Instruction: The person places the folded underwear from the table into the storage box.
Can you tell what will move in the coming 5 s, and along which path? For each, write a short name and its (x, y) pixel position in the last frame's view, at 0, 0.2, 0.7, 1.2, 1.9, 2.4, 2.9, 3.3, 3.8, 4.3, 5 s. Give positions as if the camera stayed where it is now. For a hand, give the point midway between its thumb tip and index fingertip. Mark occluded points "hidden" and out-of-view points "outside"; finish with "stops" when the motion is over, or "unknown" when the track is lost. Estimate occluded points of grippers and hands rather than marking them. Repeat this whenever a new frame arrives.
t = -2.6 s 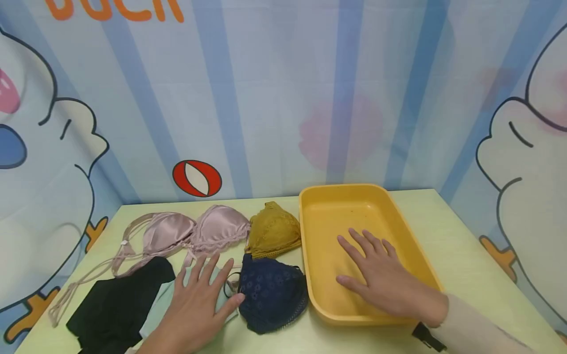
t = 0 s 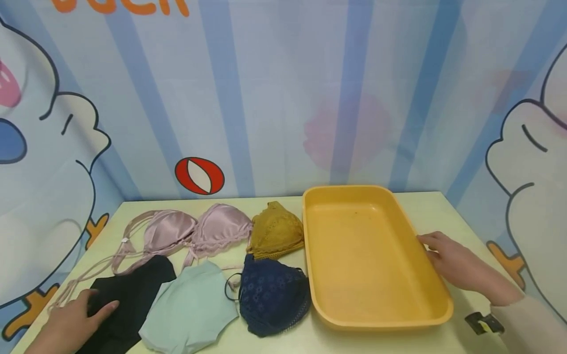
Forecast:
black underwear: (124, 305) (124, 305) (136, 296) (138, 294) (129, 298) (120, 280) (120, 252) (159, 241) (211, 220) (279, 211) (365, 195)
left hand: (121, 293) (127, 291) (138, 285) (138, 281) (129, 274) (115, 260) (95, 238) (135, 222) (187, 205) (254, 200) (333, 190)

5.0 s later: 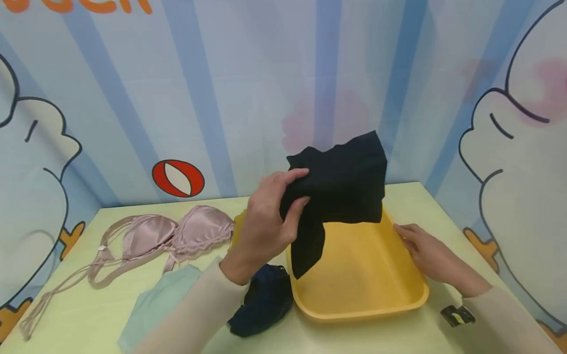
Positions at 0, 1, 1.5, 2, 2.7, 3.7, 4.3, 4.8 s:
black underwear: (335, 191) (335, 282) stops
mint green underwear: (159, 300) (159, 300) (159, 300) (159, 300) (159, 300) (162, 322) (161, 320) (143, 298)
left hand: (306, 187) (325, 259) (320, 262) (291, 248) (208, 252) (176, 292) (175, 287) (155, 266)

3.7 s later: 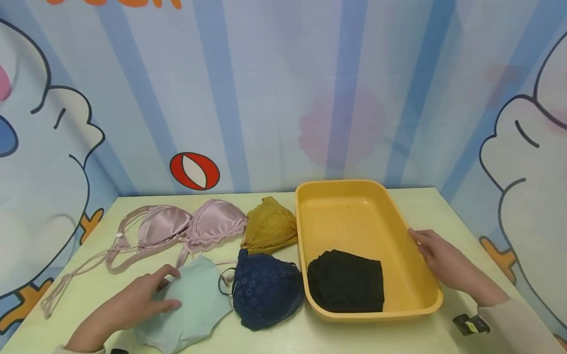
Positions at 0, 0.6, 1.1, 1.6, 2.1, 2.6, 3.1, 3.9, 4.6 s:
mint green underwear: (188, 306) (188, 304) (175, 281) (177, 266) (194, 249) (228, 225) (264, 209) (343, 191) (349, 261)
left hand: (189, 282) (189, 278) (171, 255) (169, 241) (179, 217) (199, 200) (233, 185) (313, 174) (335, 234)

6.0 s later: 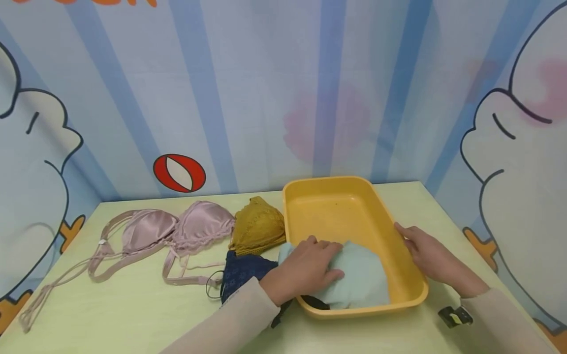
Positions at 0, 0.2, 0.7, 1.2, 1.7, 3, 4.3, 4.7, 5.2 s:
navy lace bra: (245, 271) (245, 271) (245, 271) (245, 271) (245, 271) (261, 293) (247, 264) (242, 247) (253, 218)
left hand: (337, 252) (312, 239) (301, 254) (315, 263) (273, 247) (253, 268) (239, 247) (232, 231) (238, 205)

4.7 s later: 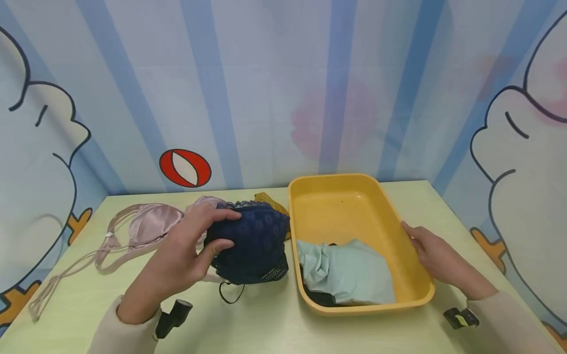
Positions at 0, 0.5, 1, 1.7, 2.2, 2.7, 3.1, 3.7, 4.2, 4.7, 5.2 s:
navy lace bra: (250, 242) (262, 213) (289, 189) (336, 199) (331, 219) (335, 224) (337, 223) stops
left hand: (239, 226) (246, 200) (276, 177) (329, 186) (326, 204) (317, 214) (320, 224) (305, 205) (266, 199) (210, 199) (152, 210)

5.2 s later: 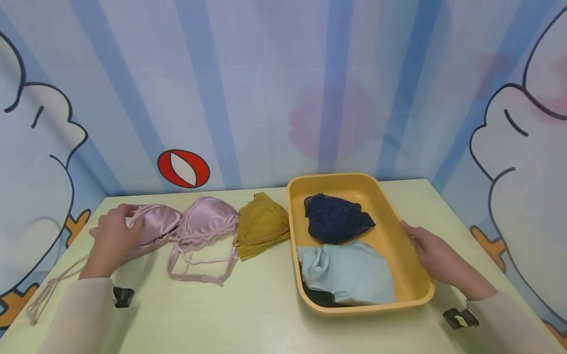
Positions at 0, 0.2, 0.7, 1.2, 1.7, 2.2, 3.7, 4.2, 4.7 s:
pink satin bra with long straps: (155, 224) (155, 224) (155, 224) (156, 223) (156, 217) (146, 203) (291, 164) (409, 177) (384, 245)
left hand: (151, 211) (137, 215) (144, 216) (154, 216) (153, 211) (140, 202) (255, 176) (349, 189) (353, 234)

